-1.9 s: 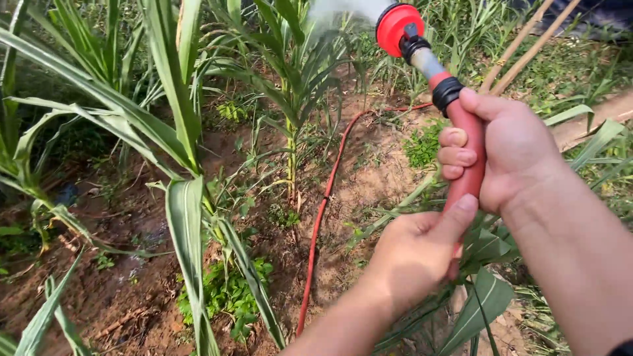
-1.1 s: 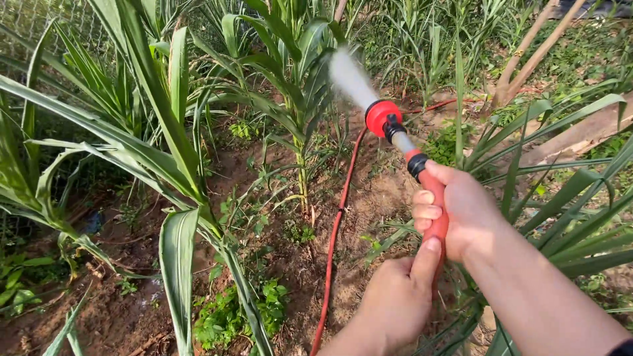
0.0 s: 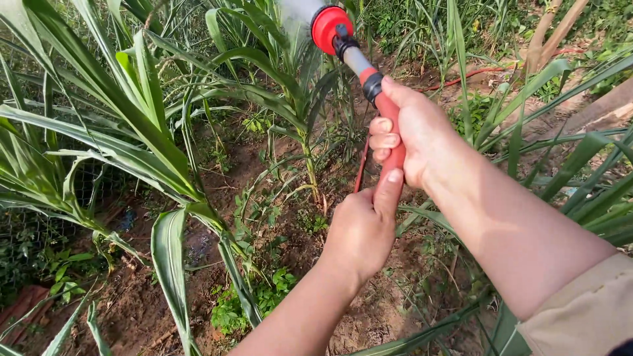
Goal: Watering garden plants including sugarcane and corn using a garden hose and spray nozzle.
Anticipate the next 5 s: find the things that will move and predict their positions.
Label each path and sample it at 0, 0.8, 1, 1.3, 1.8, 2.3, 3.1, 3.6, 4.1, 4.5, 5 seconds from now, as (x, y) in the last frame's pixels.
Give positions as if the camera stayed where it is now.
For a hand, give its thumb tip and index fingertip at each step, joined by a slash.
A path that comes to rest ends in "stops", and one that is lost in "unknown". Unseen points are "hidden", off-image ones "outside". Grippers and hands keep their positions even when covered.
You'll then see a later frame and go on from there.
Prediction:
red garden hose with spray nozzle: (356, 60) (348, 204) (357, 228) (358, 228) (341, 122) (319, 104) (324, 189) (331, 213) (345, 235) stops
left hand: (388, 170)/(385, 200) (379, 272)/(376, 317) (381, 290)/(376, 337) (385, 290)/(383, 344) (381, 248)/(375, 289) (354, 265)/(357, 301) (340, 312)/outside (340, 311)/outside (352, 324)/outside (356, 318)/outside (355, 320)/outside
right hand: (384, 80)/(369, 101) (363, 214)/(366, 229) (370, 239)/(370, 250) (371, 237)/(372, 249) (361, 153)/(361, 166) (332, 159)/(327, 145) (324, 226)/(322, 227) (330, 241)/(327, 245) (345, 258)/(344, 265) stops

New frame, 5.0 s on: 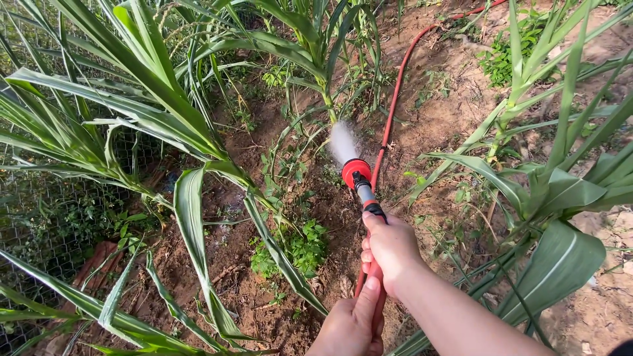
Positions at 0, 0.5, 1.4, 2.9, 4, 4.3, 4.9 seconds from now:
red garden hose with spray nozzle: (365, 194) (357, 157) (381, 62) (380, 84) (378, 101) (369, 114) (312, 166)
left hand: (377, 275)/(380, 325) (374, 269)/(371, 313) (389, 201)/(376, 249) (386, 183)/(375, 246) (383, 203)/(371, 261) (374, 219)/(367, 279) (335, 292)/(333, 349)
right hand: (366, 215)/(365, 223) (362, 191)/(358, 196) (385, 107)/(379, 107) (372, 117)/(373, 119) (372, 131)/(373, 138) (363, 149)/(362, 146) (308, 215)/(308, 216)

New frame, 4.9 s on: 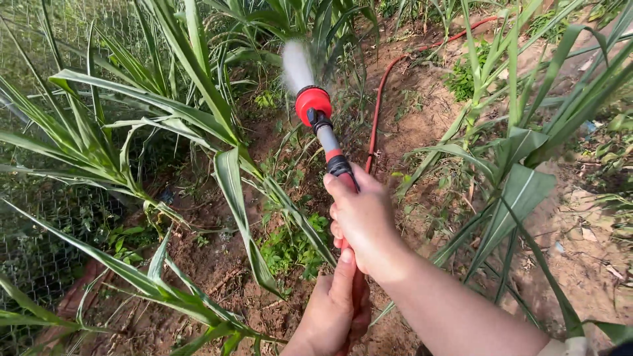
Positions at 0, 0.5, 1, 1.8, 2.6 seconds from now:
red garden hose with spray nozzle: (327, 138) (316, 113) (304, 127) (307, 171) (311, 181)
left hand: (350, 248)/(352, 298) (337, 259)/(340, 311) (330, 278)/(343, 333) (327, 303)/outside (328, 311)/outside
right hand: (326, 179)/(327, 179) (322, 165)/(314, 164) (309, 185)/(308, 163) (306, 221)/(305, 232) (308, 232)/(302, 230)

